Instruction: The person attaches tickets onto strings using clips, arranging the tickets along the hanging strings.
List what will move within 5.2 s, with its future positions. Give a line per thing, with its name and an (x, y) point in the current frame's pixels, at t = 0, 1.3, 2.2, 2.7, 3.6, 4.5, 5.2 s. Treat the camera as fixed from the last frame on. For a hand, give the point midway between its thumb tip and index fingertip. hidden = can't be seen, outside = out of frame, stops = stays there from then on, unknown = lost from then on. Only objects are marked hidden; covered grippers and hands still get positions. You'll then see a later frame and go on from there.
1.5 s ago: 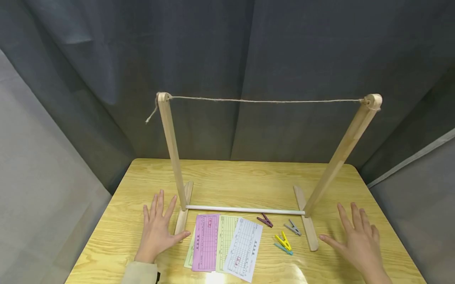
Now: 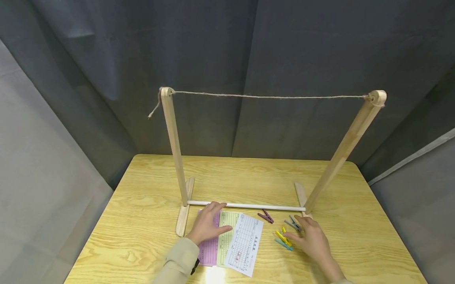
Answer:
white paper ticket: (244, 245) (244, 245) (244, 246) (243, 240) (244, 237) (241, 222) (234, 214)
yellow clothespin: (283, 237) (284, 233) (285, 228) (285, 221) (287, 218) (289, 215) (288, 203)
left hand: (236, 213) (250, 217) (248, 220) (250, 215) (251, 215) (245, 208) (239, 199)
right hand: (294, 223) (286, 231) (287, 227) (287, 221) (288, 216) (292, 206) (291, 198)

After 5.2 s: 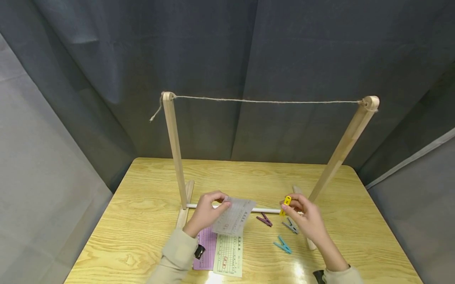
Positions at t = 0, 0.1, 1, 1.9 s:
white paper ticket: (233, 216) (232, 215) (224, 197) (212, 168)
yellow clothespin: (286, 205) (285, 203) (277, 182) (264, 162)
left hand: (238, 201) (236, 199) (224, 181) (206, 153)
right hand: (289, 201) (288, 199) (279, 181) (267, 161)

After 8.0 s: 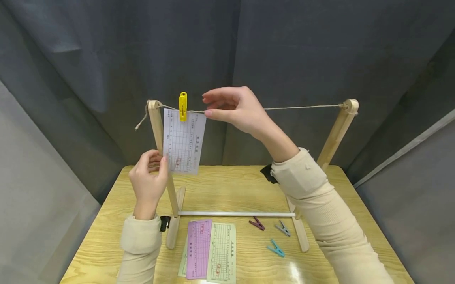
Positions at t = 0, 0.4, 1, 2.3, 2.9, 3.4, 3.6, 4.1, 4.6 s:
left hand: (170, 154) (168, 162) (188, 176) (211, 197) (216, 206) (221, 217) (222, 220) (224, 224) (224, 227)
right hand: (212, 108) (226, 130) (244, 156) (264, 192) (272, 206) (277, 221) (278, 227) (279, 240) (277, 244)

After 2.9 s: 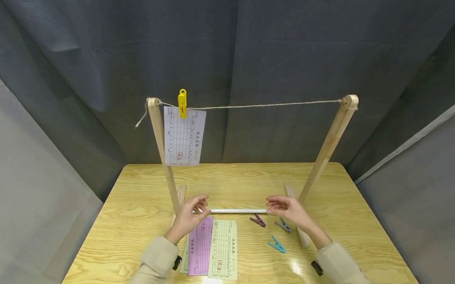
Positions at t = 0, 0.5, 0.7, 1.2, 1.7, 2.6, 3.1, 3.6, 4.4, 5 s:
light blue clothespin: (277, 245) (277, 245) (277, 245) (277, 245) (276, 245) (275, 245) (276, 242) (276, 242) (277, 239) (276, 234)
left hand: (217, 203) (222, 214) (223, 217) (225, 221) (225, 224) (222, 227) (221, 228) (219, 227) (224, 222) (224, 223)
right hand: (273, 203) (277, 218) (279, 223) (280, 236) (278, 241) (274, 242) (275, 240) (276, 240) (278, 236) (276, 231)

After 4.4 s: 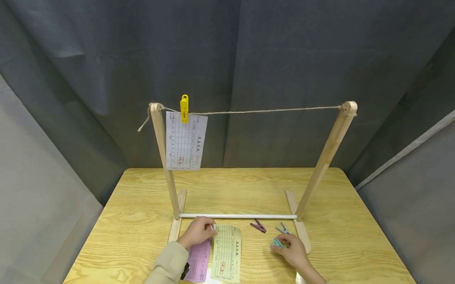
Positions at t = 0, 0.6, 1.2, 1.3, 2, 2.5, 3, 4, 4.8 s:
light green paper ticket: (227, 252) (229, 248) (231, 234) (231, 229) (233, 222) (233, 218) (234, 213) (230, 199) (223, 175)
light blue clothespin: (278, 244) (277, 239) (275, 235) (275, 234) (274, 222) (272, 219) (271, 213) (269, 193) (271, 167)
left hand: (224, 227) (224, 228) (226, 222) (226, 219) (227, 205) (226, 201) (225, 196) (222, 180) (212, 158)
right hand: (278, 241) (277, 237) (276, 230) (275, 230) (274, 218) (274, 213) (275, 208) (273, 186) (275, 162)

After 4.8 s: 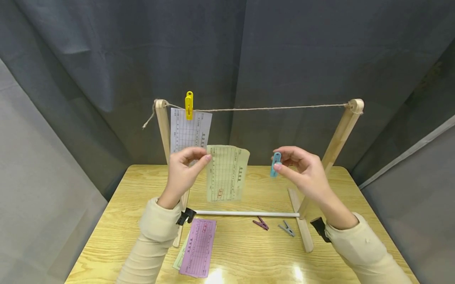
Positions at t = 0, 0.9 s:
light green paper ticket: (227, 173) (227, 151)
light blue clothespin: (275, 165) (270, 129)
left hand: (216, 156) (216, 130)
right hand: (280, 160) (274, 124)

